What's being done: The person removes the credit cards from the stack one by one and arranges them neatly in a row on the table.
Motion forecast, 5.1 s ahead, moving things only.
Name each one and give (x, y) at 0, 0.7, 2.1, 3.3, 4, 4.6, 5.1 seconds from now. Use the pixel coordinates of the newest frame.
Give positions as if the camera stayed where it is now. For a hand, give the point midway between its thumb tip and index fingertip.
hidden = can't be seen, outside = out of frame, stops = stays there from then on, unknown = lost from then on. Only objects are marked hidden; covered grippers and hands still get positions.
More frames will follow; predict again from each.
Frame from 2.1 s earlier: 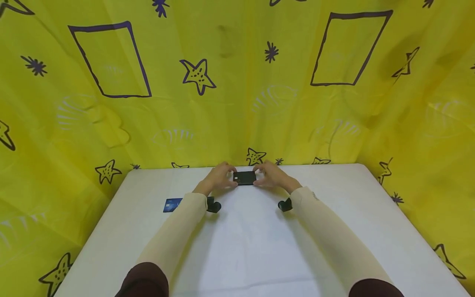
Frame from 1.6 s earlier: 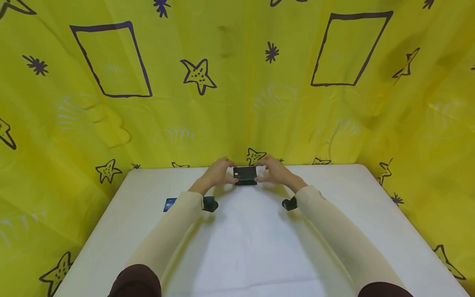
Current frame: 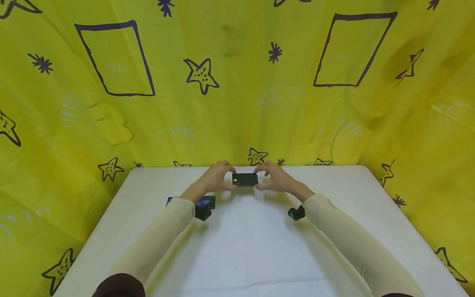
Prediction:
black credit card: (245, 180) (241, 186) (230, 196) (228, 200) stops
left hand: (240, 181) (235, 188) (225, 198) (223, 202) stops
right hand: (258, 181) (254, 187) (243, 197) (241, 200) stops

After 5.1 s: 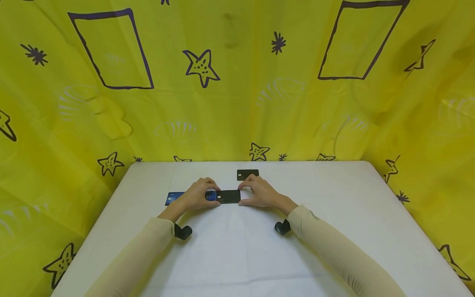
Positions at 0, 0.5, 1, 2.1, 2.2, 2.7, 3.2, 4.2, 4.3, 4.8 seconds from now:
right hand: (242, 198) (242, 198) (242, 196) (245, 184) (245, 184) (250, 181) (253, 178) (255, 175) stops

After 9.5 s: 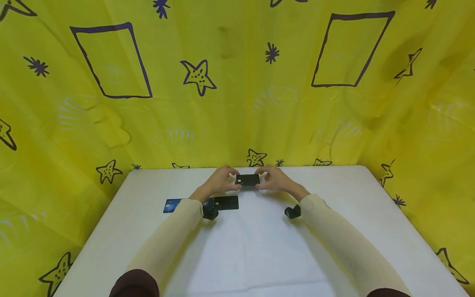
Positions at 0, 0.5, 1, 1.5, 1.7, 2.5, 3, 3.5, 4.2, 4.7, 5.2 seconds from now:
black credit card: (248, 180) (249, 181) (250, 183) (250, 185) (249, 185) (252, 191) (252, 193) (252, 196) (251, 199) stops
left hand: (244, 182) (244, 184) (244, 186) (245, 187) (245, 188) (247, 193) (248, 195) (247, 199) stops
right hand: (260, 181) (260, 182) (261, 184) (261, 187) (262, 187) (264, 192) (265, 194) (264, 197) (262, 200) stops

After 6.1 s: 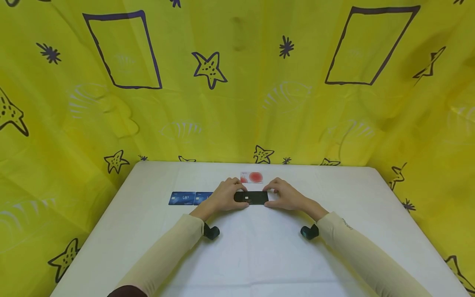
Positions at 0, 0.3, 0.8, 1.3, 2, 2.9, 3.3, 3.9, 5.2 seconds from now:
left hand: (251, 199) (251, 199) (251, 199) (252, 199) (253, 194) (252, 184) (250, 182) (247, 180) (248, 177)
right hand: (267, 199) (267, 199) (267, 199) (267, 199) (267, 192) (267, 181) (266, 179) (263, 177) (261, 176)

